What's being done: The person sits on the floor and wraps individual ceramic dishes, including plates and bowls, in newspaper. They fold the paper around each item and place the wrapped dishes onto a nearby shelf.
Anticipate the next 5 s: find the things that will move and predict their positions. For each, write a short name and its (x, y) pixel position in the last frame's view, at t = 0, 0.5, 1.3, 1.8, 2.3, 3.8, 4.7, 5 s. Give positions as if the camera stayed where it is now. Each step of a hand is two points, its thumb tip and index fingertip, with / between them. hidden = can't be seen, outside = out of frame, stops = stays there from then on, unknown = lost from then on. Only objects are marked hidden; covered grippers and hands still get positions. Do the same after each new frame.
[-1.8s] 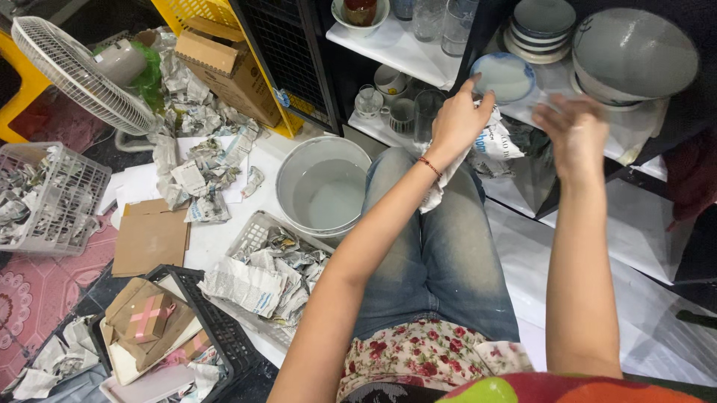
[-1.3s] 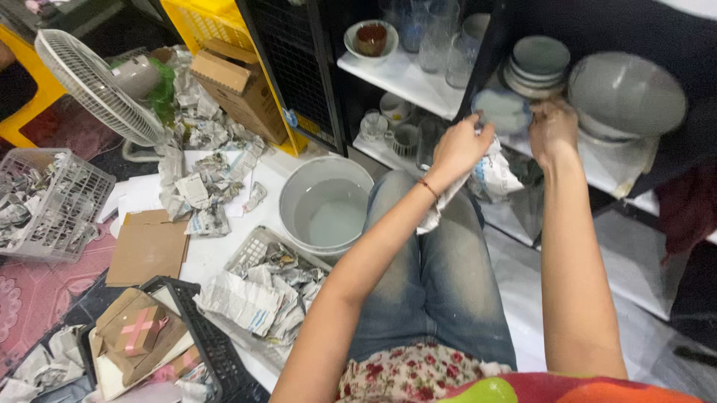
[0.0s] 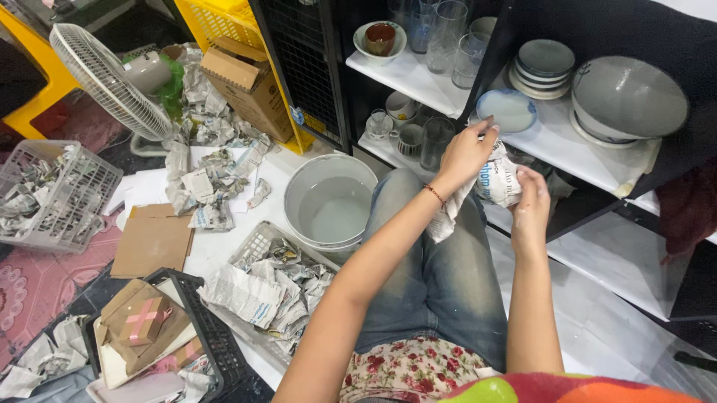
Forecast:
newspaper sheet with blue lettering: (488, 181) (495, 185) (443, 236) (439, 252) (399, 227) (386, 283) (361, 271) (355, 255)
left hand: (494, 130)/(492, 121) (499, 135)/(486, 124) (395, 223)/(405, 212) (395, 237)/(392, 230) (365, 247)/(344, 185) (372, 277)/(379, 264) (334, 247)/(364, 246) (320, 265)/(320, 227)
right hand: (525, 175)/(515, 168) (514, 193)/(505, 168) (489, 243)/(492, 234) (489, 248)/(497, 254) (427, 242)/(459, 208) (429, 288)/(392, 278) (381, 312)/(360, 290) (379, 258)/(377, 247)

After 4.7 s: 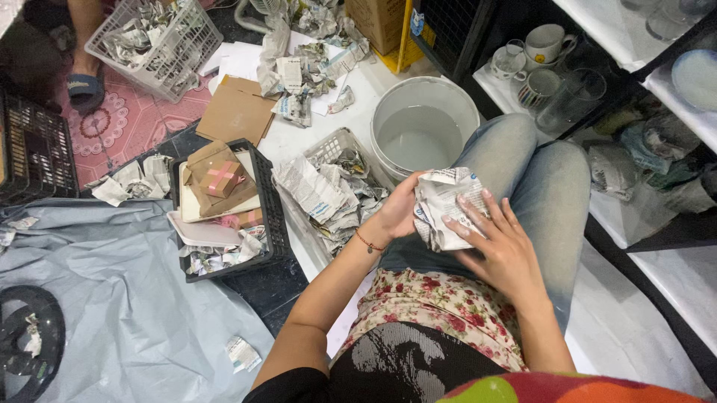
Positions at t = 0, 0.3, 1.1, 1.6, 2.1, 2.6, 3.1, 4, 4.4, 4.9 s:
newspaper sheet with blue lettering: (449, 206) (455, 187) (383, 175) (334, 194) (330, 206) (338, 184) stops
newspaper sheet with blue headline: (612, 171) (612, 171) hidden hidden hidden hidden hidden (629, 154) (671, 183) (586, 221)
left hand: (427, 173)/(459, 181) (422, 184)/(429, 144) (368, 165)/(337, 135) (328, 187)/(312, 186) (353, 221)/(340, 206) (407, 167)/(409, 151) (624, 155)/(637, 148) (622, 139)/(634, 145) (641, 162)/(636, 162) (565, 195)/(589, 213)
right hand: (461, 252)/(449, 224) (479, 199)/(480, 186) (391, 156)/(403, 159) (365, 191)/(370, 175) (372, 212)/(374, 195) (413, 170)/(408, 159) (654, 191)/(645, 181) (646, 174)/(635, 168) (659, 211)/(666, 203) (602, 252)/(627, 230)

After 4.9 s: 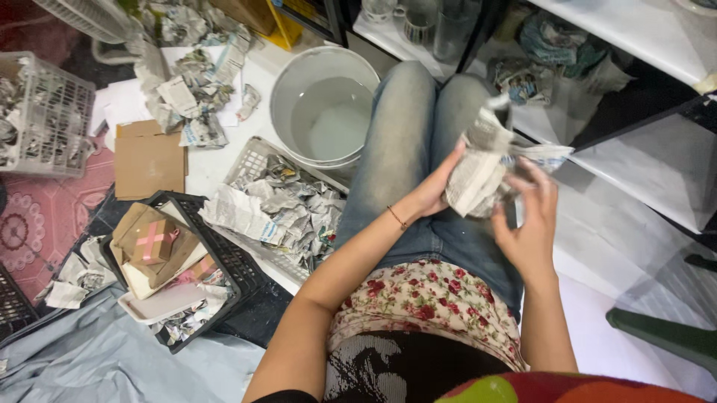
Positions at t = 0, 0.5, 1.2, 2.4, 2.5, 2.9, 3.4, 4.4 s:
newspaper sheet with blue headline: (482, 170) (487, 170) (484, 185) (526, 59) (522, 47) (518, 37) (545, 21) (518, 26)
white plate: hidden (481, 183) (494, 192) (628, 53) (635, 52) (630, 34) outside outside
left hand: (460, 147)/(491, 155) (455, 151)/(483, 163) (463, 153)/(482, 164) (551, 22)/(522, 30) outside/(537, 6) outside outside outside/(522, 9)
right hand: (496, 202)/(507, 176) (509, 200)/(517, 199) (502, 189)/(529, 172) (661, 67)/(670, 81) (663, 69)/(670, 83) (649, 49)/(662, 62) outside/(619, 3) outside

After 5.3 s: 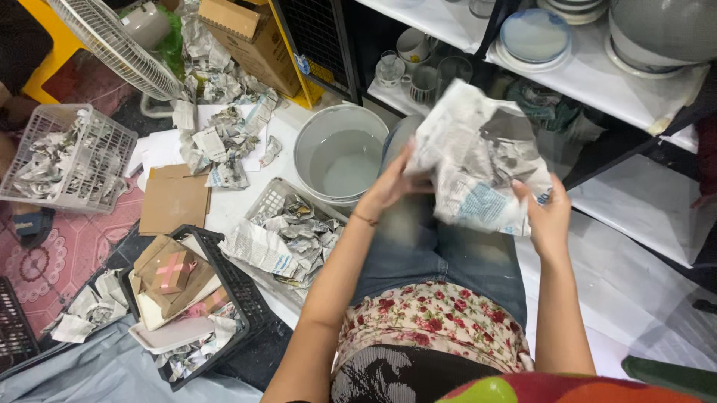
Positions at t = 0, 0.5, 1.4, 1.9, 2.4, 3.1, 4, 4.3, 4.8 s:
newspaper sheet with blue headline: (482, 159) (489, 177) (466, 193) (484, 201) (475, 197) (484, 206) (334, 218) (317, 229) (295, 270)
left hand: (407, 146)/(432, 146) (417, 184)/(412, 174) (462, 211)/(475, 178) (465, 218)/(479, 211) (451, 205)/(437, 181) (488, 209)/(481, 172) (309, 224)/(306, 221) (305, 240)/(307, 237) (296, 278)/(270, 277)
right hand: (516, 183)/(523, 172) (545, 206)/(548, 187) (516, 243)/(501, 220) (536, 240)/(529, 229) (501, 184)/(508, 196) (509, 192)/(511, 207) (334, 197)/(343, 197) (313, 208)/(322, 209) (330, 257)/(329, 247)

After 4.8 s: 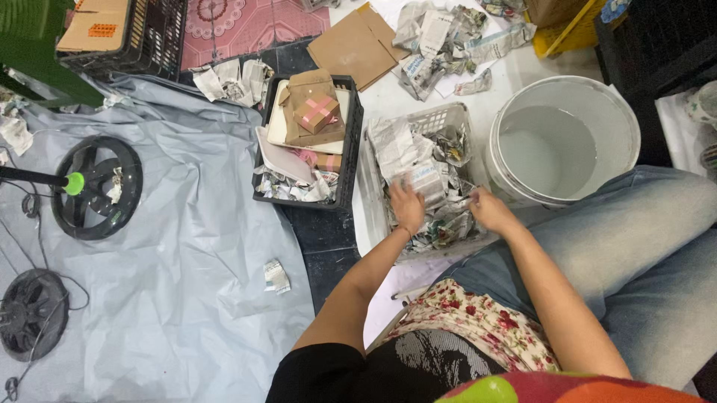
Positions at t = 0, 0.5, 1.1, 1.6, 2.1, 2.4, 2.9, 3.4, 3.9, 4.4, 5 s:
newspaper sheet with blue headline: (423, 184) (427, 184) (443, 173) stops
newspaper sheet with red and blue print: hidden hidden hidden hidden hidden hidden hidden outside outside outside (696, 324)
left hand: (420, 191)/(403, 172) (454, 186)/(446, 168) (701, 271)/outside outside outside outside outside outside outside outside (667, 311)/(683, 303)
right hand: (468, 203)/(472, 193) (478, 195)/(484, 184) outside/(703, 272) outside outside outside outside outside outside (703, 338)/outside outside

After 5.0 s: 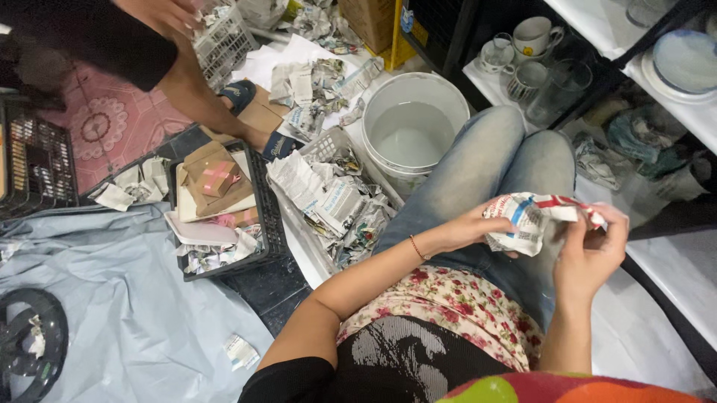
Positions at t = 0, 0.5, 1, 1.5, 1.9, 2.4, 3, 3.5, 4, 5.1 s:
newspaper sheet with red and blue print: (527, 222) (652, 245) outside (693, 328) (651, 289) (606, 205) (641, 131) (647, 132) (715, 244) (714, 374)
left hand: (509, 222)/(521, 210) (618, 220)/(627, 240) (666, 378)/outside (668, 288)/(665, 303) (654, 266)/(647, 275) (661, 202)/(682, 178) (703, 87)/outside (711, 84)/outside outside (655, 277)/(664, 282)
right hand: (575, 216)/(586, 215) (658, 263)/(716, 253) outside outside outside outside outside outside outside outside

